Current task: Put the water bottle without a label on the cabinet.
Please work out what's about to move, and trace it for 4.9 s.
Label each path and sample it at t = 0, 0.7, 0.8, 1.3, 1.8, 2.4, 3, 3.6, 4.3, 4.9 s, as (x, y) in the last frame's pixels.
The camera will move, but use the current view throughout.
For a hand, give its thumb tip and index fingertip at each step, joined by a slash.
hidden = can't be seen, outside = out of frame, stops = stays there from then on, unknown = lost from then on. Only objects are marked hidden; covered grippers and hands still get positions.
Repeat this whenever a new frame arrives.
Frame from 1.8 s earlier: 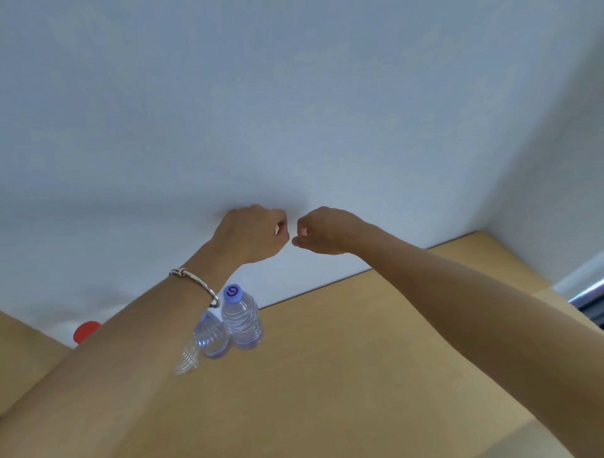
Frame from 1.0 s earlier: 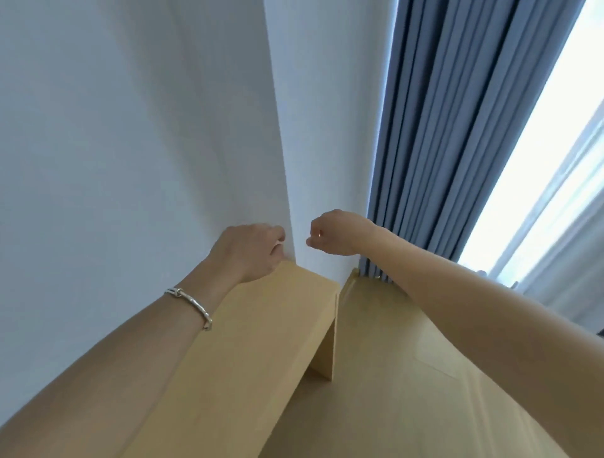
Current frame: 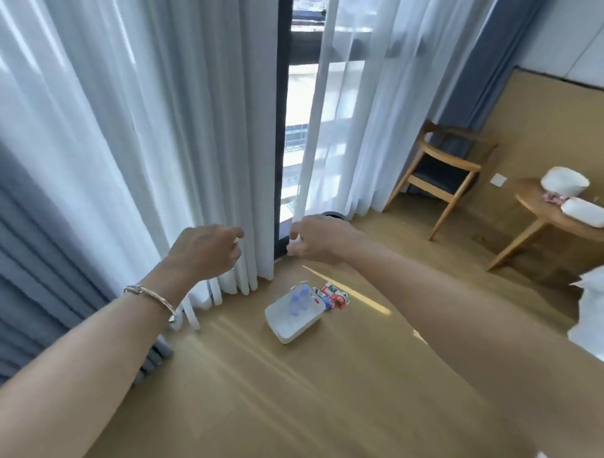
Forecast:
clear unlabeled water bottle with blue cap: (305, 297) (305, 297) (305, 297) (305, 297) (305, 297) (305, 297) (305, 297) (305, 297) (303, 298) (302, 285)
left hand: (235, 236)/(241, 228) (337, 172)/(335, 170) (325, 169)/(323, 171) (304, 166)/(303, 168) (276, 181)/(275, 185) (299, 218)/(298, 223) (288, 262)/(287, 264) (293, 282)/(290, 282) (299, 295)/(291, 291) (292, 287)/(289, 286)
right hand: (288, 243)/(294, 240) (362, 171)/(360, 171) (350, 172)/(347, 172) (326, 163)/(325, 166) (303, 179)/(302, 182) (314, 216)/(309, 218) (303, 259)/(298, 260) (305, 278)/(301, 276) (302, 295)/(301, 291) (300, 278)/(299, 278)

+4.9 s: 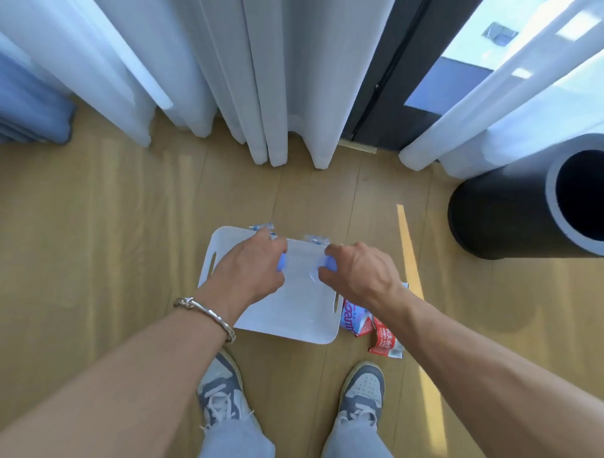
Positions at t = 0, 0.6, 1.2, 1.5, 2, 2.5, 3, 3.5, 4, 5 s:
clear unlabeled water bottle with blue cap: (280, 263) outside hidden hidden hidden hidden hidden hidden hidden hidden
clear unlabeled water bottle with blue cap: (327, 267) outside hidden hidden hidden hidden hidden hidden hidden hidden

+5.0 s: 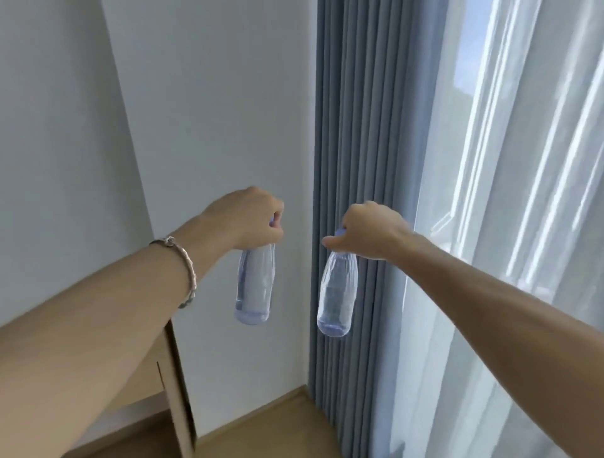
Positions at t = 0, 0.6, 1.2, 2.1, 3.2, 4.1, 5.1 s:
clear unlabeled water bottle with blue cap: (256, 279) (188, 252) outside outside outside outside outside
clear unlabeled water bottle with blue cap: (337, 288) (250, 243) (92, 275) outside outside outside outside
left hand: (274, 224)/(272, 229) (183, 215)/(181, 218) outside outside outside outside outside
right hand: (330, 235)/(359, 238) (231, 211)/(250, 210) (60, 241)/(89, 236) outside outside outside outside

